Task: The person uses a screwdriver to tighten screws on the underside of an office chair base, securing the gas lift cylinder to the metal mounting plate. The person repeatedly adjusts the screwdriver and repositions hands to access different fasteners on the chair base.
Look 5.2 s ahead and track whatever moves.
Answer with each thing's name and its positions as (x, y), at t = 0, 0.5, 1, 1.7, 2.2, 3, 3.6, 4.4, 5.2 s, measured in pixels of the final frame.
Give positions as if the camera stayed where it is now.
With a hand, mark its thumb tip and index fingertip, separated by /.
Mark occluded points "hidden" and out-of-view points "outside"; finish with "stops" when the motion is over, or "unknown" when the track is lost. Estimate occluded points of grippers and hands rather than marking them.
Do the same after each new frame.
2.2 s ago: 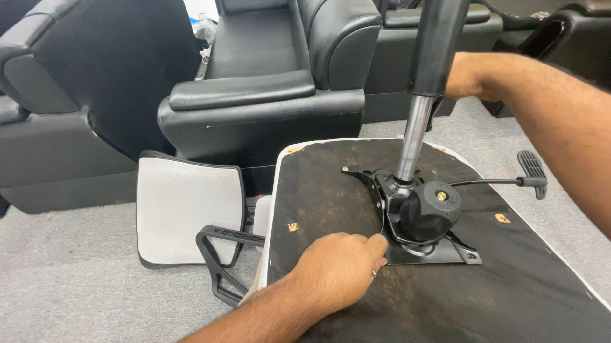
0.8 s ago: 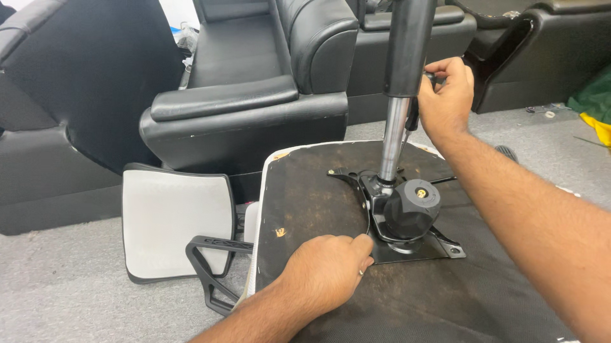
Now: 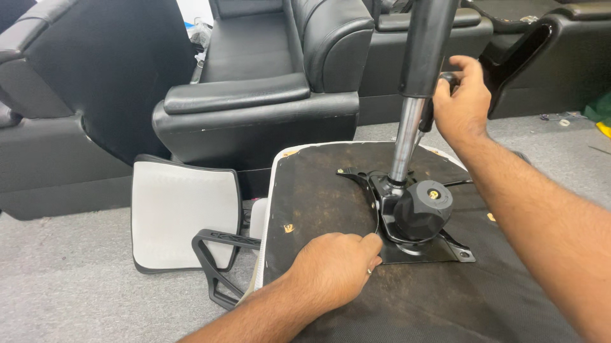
brass-colored screw: (369, 272) (368, 270) (368, 271) (367, 271) (368, 271) (367, 271) (366, 273) (362, 270) (356, 271)

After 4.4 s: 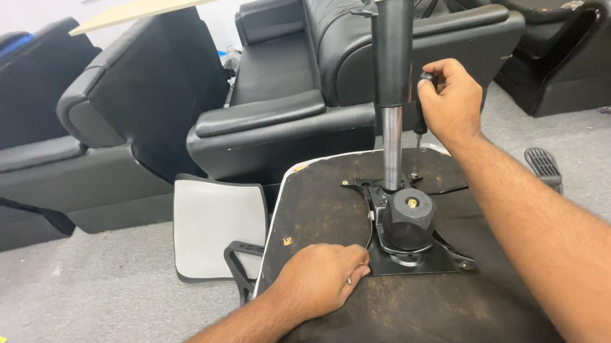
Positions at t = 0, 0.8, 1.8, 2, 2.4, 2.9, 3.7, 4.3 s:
right hand: (419, 79)/(426, 69) (414, 86)/(424, 76) (429, 82)/(434, 67) (420, 86)/(431, 79) (426, 82)/(434, 79) (426, 83)/(432, 70) (433, 83)/(443, 75) (440, 79)/(440, 71)

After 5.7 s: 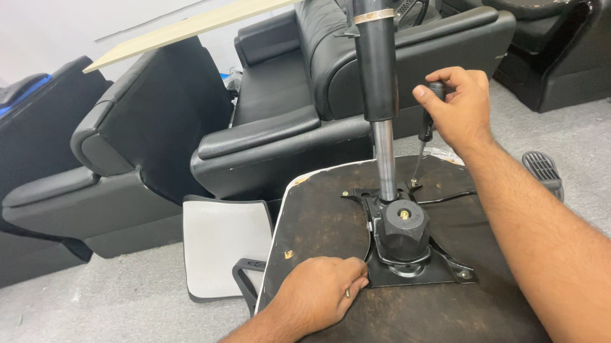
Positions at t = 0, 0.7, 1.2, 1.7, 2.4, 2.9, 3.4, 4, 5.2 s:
black-handled screwdriver: (426, 130) (425, 130) (426, 131) (424, 128) (422, 124) (426, 122) (418, 162) (411, 164) (411, 165)
right hand: (424, 90)/(431, 80) (430, 87)/(431, 78) (424, 91)/(432, 78) (424, 91)/(435, 75) (431, 79)/(429, 69) (429, 88)/(445, 63) (405, 181)/(418, 163) (407, 181)/(416, 166) (407, 179)/(409, 168)

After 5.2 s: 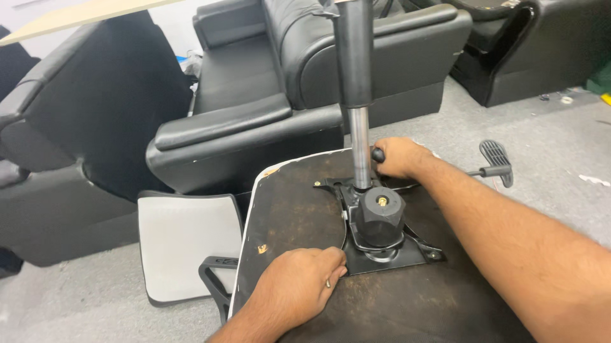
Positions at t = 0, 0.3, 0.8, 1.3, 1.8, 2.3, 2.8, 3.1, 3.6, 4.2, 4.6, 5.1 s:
right hand: (375, 169)/(377, 159) (377, 175)/(379, 161) (380, 170)/(377, 162) (376, 176)/(381, 164) (375, 173)/(382, 160) (380, 172)/(385, 157) (381, 170)/(392, 161) (375, 168)/(391, 159) (374, 169)/(389, 160) (378, 171)/(385, 168) (375, 169)/(389, 157) (377, 168)/(389, 161)

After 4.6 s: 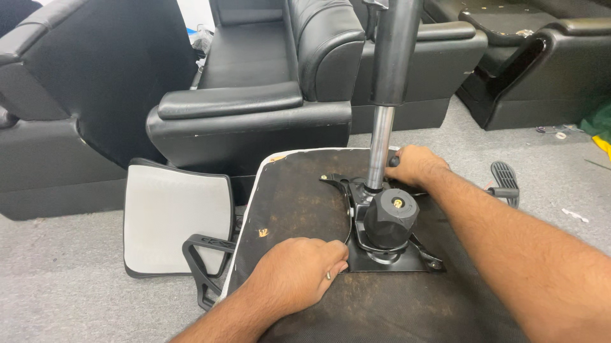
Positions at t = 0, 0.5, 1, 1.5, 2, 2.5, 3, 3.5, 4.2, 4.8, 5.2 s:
black-handled screwdriver: (394, 161) (394, 159) (393, 159) (393, 160) (389, 159) (393, 156) (388, 165) (443, 221) (348, 246) (389, 240) (370, 179)
brass-colored screw: (328, 275) (329, 276) (329, 276) (327, 277) (330, 276) (329, 278) (327, 277) (310, 265) (314, 273) (317, 263) (316, 260)
brass-colored screw: hidden hidden hidden hidden hidden hidden hidden (428, 199) (373, 224) (331, 242) (323, 239)
left hand: (345, 265)/(334, 267) (346, 265)/(335, 267) (346, 265)/(335, 265) (344, 267)/(336, 267) (345, 264)/(338, 263) (346, 267)/(338, 264) (348, 266)/(346, 250) (328, 250)/(327, 230) (328, 261)/(324, 251) (326, 253)/(319, 254) (321, 253)/(323, 231)
right hand: (383, 173)/(398, 164) (386, 172)/(398, 167) (382, 170)/(398, 165) (384, 174)/(398, 164) (388, 175)/(387, 166) (394, 170)/(393, 163) (385, 171)/(389, 160) (431, 211)/(443, 207) (334, 259)/(340, 244) (372, 197)/(358, 156) (359, 130)/(363, 90)

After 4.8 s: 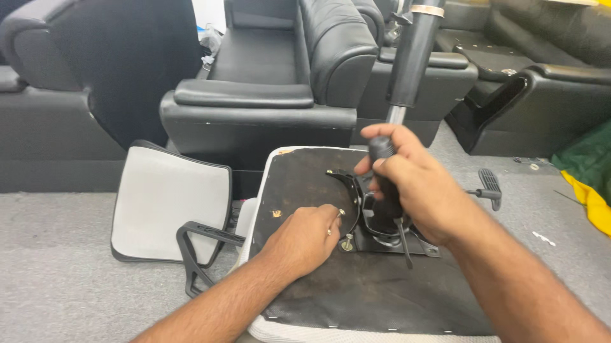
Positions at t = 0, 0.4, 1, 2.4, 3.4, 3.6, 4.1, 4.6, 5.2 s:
black-handled screwdriver: (391, 198) (373, 152) (373, 163) (373, 169) (365, 172) (363, 172) (359, 174) (355, 174) (351, 171)
brass-colored screw: (329, 232) (328, 229) (335, 235) (340, 239) (336, 244) stops
brass-colored screw: (341, 212) (333, 211) (343, 221) (346, 230) (342, 236) stops
left hand: (337, 221)/(330, 225) (332, 222)/(333, 205) (339, 230)/(344, 225) (354, 234)/(346, 233) (350, 240)/(344, 232) (347, 239)/(342, 234) (350, 243)/(345, 239) (350, 243)/(340, 241) (349, 243)/(347, 230)
right hand: (377, 163)/(362, 134) (363, 112)/(364, 81) (362, 119)/(369, 96) (349, 134)/(375, 120) (344, 126)/(369, 109) (349, 123)/(363, 105) (344, 140)/(349, 121) (337, 111)/(354, 105) (343, 118)/(352, 95)

